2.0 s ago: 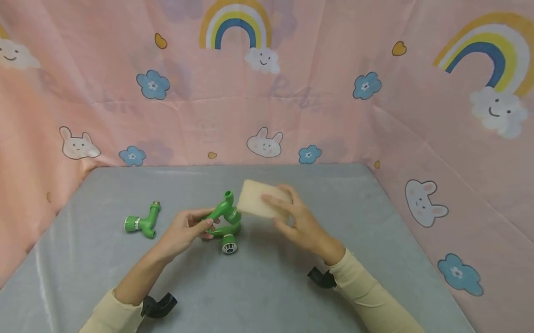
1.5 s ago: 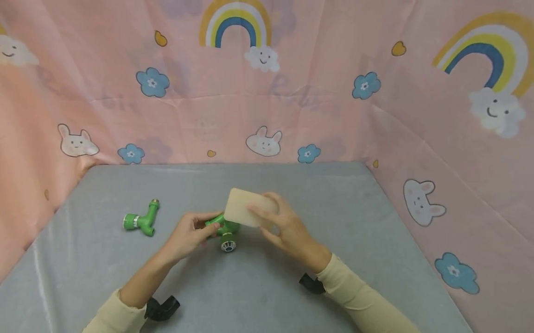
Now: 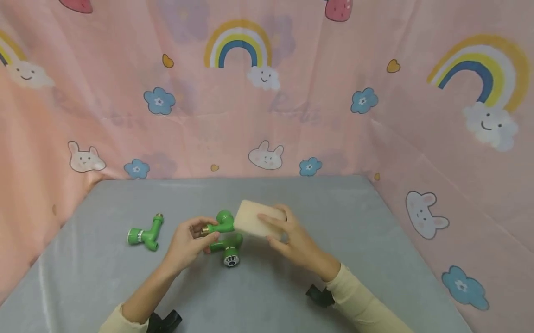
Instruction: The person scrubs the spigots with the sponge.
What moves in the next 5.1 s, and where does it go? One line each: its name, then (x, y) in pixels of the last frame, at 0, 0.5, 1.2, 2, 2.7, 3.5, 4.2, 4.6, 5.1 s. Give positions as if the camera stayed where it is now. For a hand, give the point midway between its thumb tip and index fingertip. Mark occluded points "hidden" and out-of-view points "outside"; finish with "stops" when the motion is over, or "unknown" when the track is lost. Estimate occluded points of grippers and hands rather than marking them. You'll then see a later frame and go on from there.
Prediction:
cream rectangular sponge: (259, 219) (250, 225) (246, 228) (246, 225) (241, 228) (261, 214) (267, 214) (255, 226) (254, 221)
green spigot with chrome knob: (222, 225) (221, 232) (216, 228) (218, 225) (210, 227) (211, 228) (219, 225) (225, 230) (219, 228)
right hand: (271, 224) (263, 232) (262, 232) (260, 231) (254, 236) (271, 223) (278, 221) (268, 229) (269, 225)

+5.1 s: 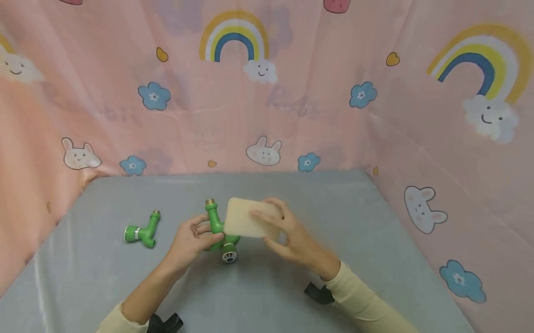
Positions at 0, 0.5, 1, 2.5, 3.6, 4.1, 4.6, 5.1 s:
cream rectangular sponge: (251, 218) (268, 208) (264, 212) (254, 212) (256, 218) (265, 206) (256, 212) (261, 203)
green spigot with chrome knob: (216, 225) (217, 224) (217, 225) (222, 230) (223, 230) (224, 226) (226, 237) (226, 227)
right hand: (267, 222) (279, 217) (276, 219) (268, 218) (269, 222) (278, 212) (270, 217) (277, 208)

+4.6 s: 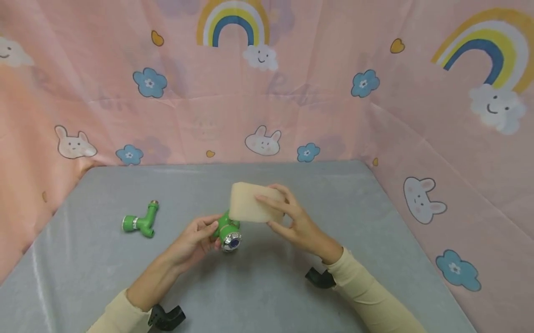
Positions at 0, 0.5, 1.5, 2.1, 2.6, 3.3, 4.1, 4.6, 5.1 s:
cream rectangular sponge: (255, 203) (261, 194) (254, 207) (260, 199) (254, 204) (251, 208) (246, 212) (248, 210) (262, 198)
green spigot with chrome knob: (225, 228) (225, 219) (230, 215) (215, 206) (225, 230) (225, 236) (215, 234) (220, 227) (190, 212)
left hand: (235, 220) (235, 219) (233, 217) (223, 209) (234, 222) (235, 227) (230, 220) (231, 221) (206, 208)
right hand: (270, 208) (276, 199) (269, 203) (273, 202) (266, 212) (265, 214) (260, 218) (261, 216) (274, 205)

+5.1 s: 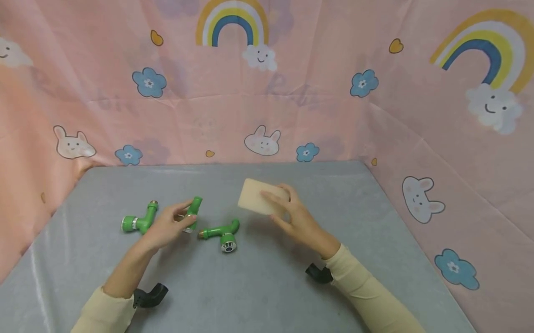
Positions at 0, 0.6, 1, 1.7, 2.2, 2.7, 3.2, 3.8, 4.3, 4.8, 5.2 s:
cream rectangular sponge: (262, 198) (261, 200) (262, 198) (262, 200) (265, 197) (264, 197) (250, 211) (243, 218) (260, 196) (259, 205) (248, 208)
green spigot with chrome knob: (191, 212) (193, 219) (176, 207) stops
green spigot with chrome knob: (143, 222) (143, 222) (143, 222) (143, 224) (145, 215) (178, 208) (207, 223) (213, 228) (212, 223) (210, 221) (210, 220)
left hand: (206, 208) (205, 216) (192, 206) (148, 215) (151, 211) (182, 200) (210, 212) (225, 224) (222, 219) stops
right hand: (274, 204) (272, 205) (274, 205) (274, 205) (277, 204) (276, 205) (263, 217) (257, 221) (270, 204) (270, 207) (263, 210)

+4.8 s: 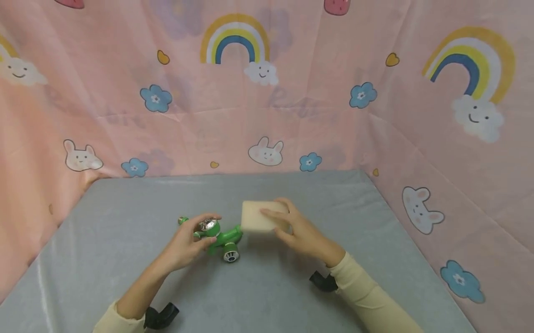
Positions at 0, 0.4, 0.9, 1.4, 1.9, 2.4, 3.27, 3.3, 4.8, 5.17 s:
cream rectangular sponge: (264, 216) (254, 220) (256, 222) (255, 223) (258, 217) (262, 216) (274, 211) (275, 211) (253, 217) (263, 209)
green spigot with chrome knob: (219, 238) (218, 237) (218, 232) (222, 232) (224, 232) (227, 233) (230, 235) (227, 236) (221, 224) (222, 224)
right hand: (275, 219) (268, 222) (270, 224) (270, 223) (272, 218) (274, 219) (285, 213) (285, 212) (265, 223) (271, 217)

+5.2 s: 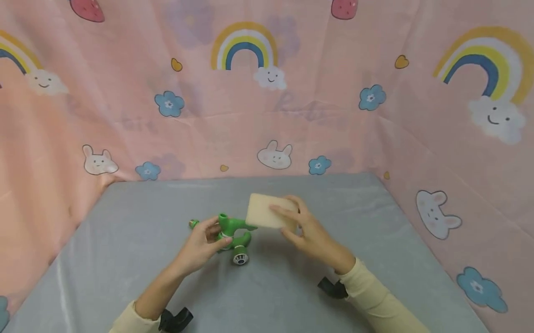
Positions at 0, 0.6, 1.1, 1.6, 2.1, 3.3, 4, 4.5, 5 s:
cream rectangular sponge: (271, 212) (275, 223) (261, 216) (273, 208) (249, 224) (252, 224) (255, 222) (264, 217) (252, 227)
green spigot with chrome knob: (229, 227) (237, 231) (245, 238) (235, 232) (229, 241) (234, 245) (234, 242) (229, 234) (228, 245)
right hand: (279, 221) (284, 224) (274, 222) (282, 217) (262, 229) (266, 228) (267, 228) (274, 223) (265, 235)

